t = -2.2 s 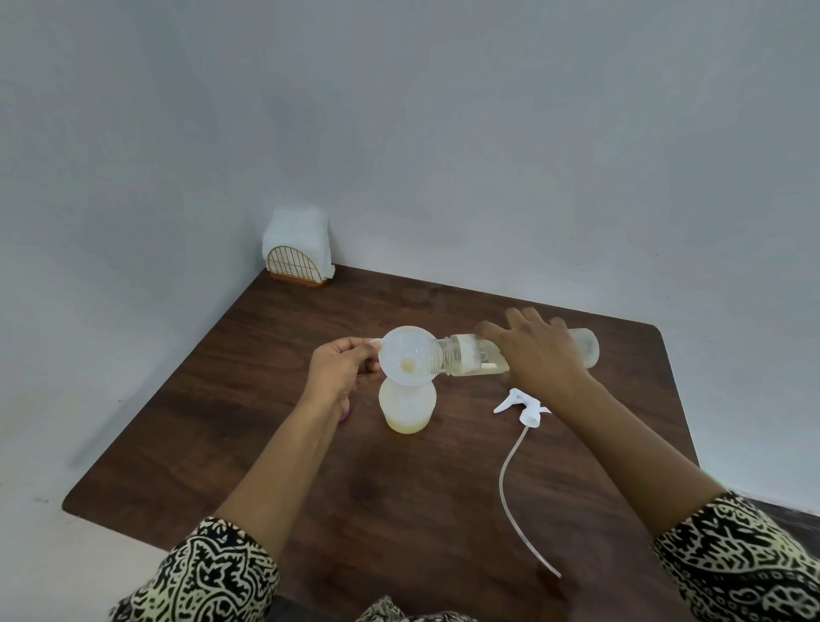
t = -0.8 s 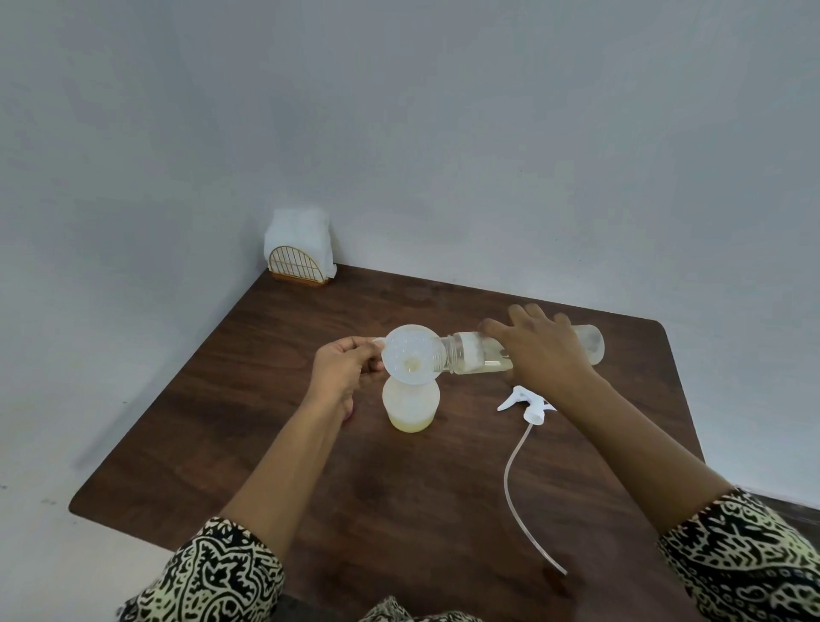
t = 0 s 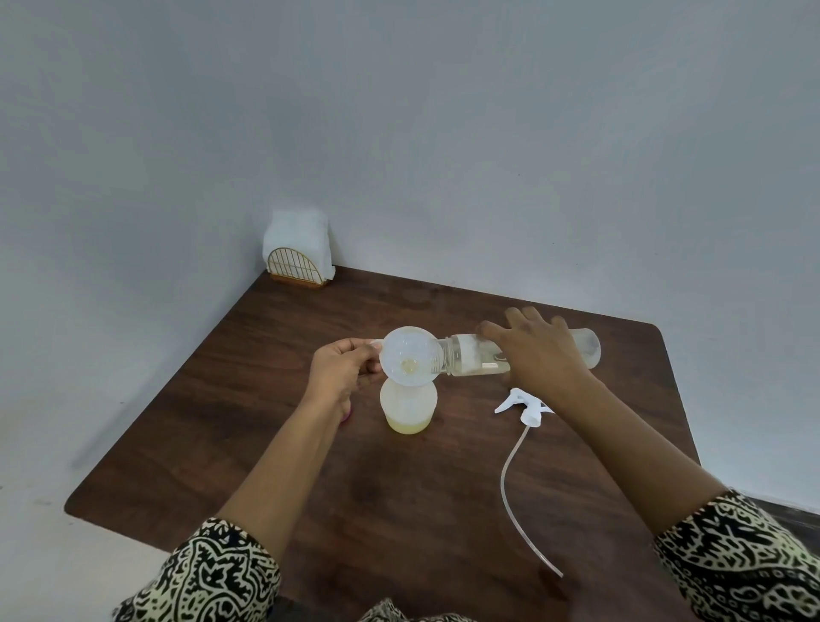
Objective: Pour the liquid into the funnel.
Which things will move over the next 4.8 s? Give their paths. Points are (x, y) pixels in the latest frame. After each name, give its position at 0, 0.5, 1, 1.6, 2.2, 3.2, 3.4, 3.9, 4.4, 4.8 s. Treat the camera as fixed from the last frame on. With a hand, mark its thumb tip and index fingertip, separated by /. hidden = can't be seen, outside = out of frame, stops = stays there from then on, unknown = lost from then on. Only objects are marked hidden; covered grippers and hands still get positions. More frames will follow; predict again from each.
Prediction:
tall clear bottle: (514, 353) (502, 369) (490, 389) (474, 372) (505, 342) (501, 351) (496, 360) (497, 372) (479, 272) (389, 246)
left hand: (377, 347)/(379, 345) (376, 349)/(378, 347) (374, 350)/(375, 346) (373, 347)/(376, 344) (373, 350)/(377, 347) (374, 348)/(378, 345) (374, 348)/(377, 346) (376, 347)/(378, 346) (377, 343)/(378, 344) (322, 301)/(323, 298)
right hand: (500, 365)/(479, 323) (492, 386)/(484, 344) (476, 410)/(483, 373) (460, 391)/(459, 349) (509, 367)/(486, 327) (490, 370)/(478, 324) (485, 377)/(481, 330) (481, 390)/(493, 352) (454, 295)/(470, 241) (356, 265)/(392, 215)

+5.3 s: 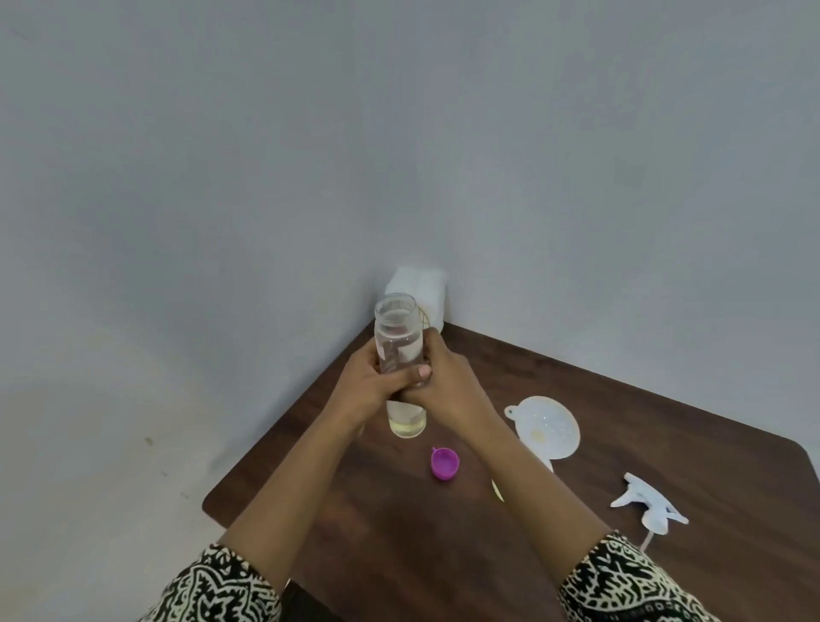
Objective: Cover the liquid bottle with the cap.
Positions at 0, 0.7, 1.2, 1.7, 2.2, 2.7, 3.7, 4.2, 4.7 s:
tall clear bottle: (402, 368) (345, 429) (348, 446) (338, 438) (344, 450) (350, 438) (375, 432) (391, 429) (461, 352)
purple bottle cap: (445, 463) (435, 461) (379, 356) (341, 356) (359, 374) (360, 368) (391, 369) (405, 378) (473, 317)
left hand: (430, 371)/(418, 341) (369, 421)/(354, 402) (371, 441)/(361, 418) (363, 417)/(352, 400) (370, 435)/(364, 419) (379, 424)/(369, 406) (403, 425)/(396, 403) (418, 425)/(407, 404) (441, 425)/(406, 390)
right hand: (387, 385)/(408, 345) (427, 473)/(436, 436) (370, 344)/(369, 332) (331, 372)/(343, 342) (358, 389)/(343, 360) (346, 363)/(339, 360) (382, 392)/(362, 353) (392, 403)/(382, 359) (465, 336)/(468, 306)

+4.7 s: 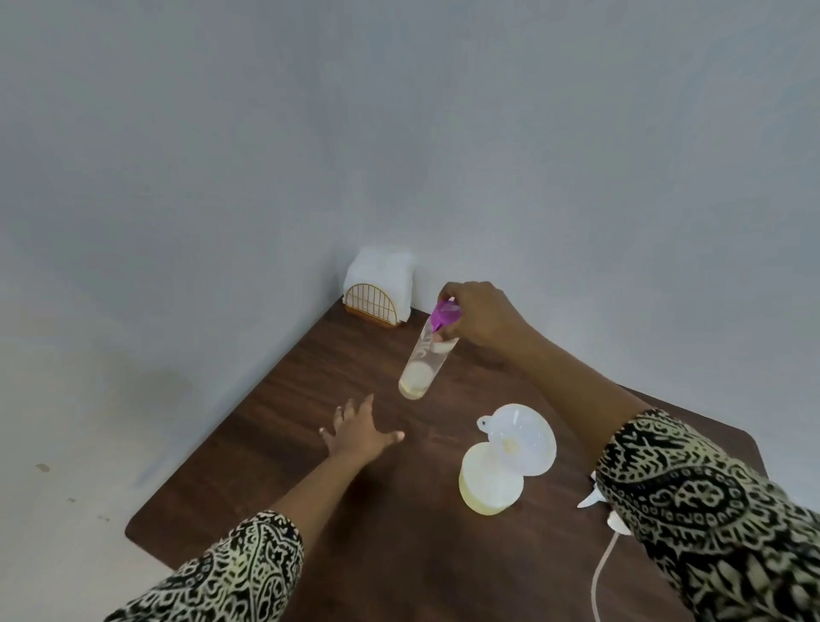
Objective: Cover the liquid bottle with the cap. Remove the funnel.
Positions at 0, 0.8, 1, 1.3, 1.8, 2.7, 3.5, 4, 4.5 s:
tall clear bottle: (429, 353) (439, 297) stops
purple bottle cap: (445, 315) (442, 262) (442, 260) (443, 260) stops
white plastic funnel: (521, 439) (521, 439) (521, 439) (521, 439) (521, 439) (520, 441) (520, 427) (521, 427) (539, 415)
left hand: (406, 430)/(368, 390) (420, 447)/(384, 397) (420, 447)/(384, 397) (420, 447)/(385, 398) (420, 446)/(384, 398) (517, 478)/(493, 443) (514, 474)/(487, 442) (513, 473)/(486, 442) (512, 475)/(496, 444)
right hand: (435, 338)/(439, 302) (436, 269)/(451, 261) (438, 266)/(452, 260) (437, 265)/(457, 260) (448, 262)/(449, 247) (511, 408)/(505, 404) (550, 422)/(536, 408) (553, 419)/(537, 405) (571, 413)/(559, 405)

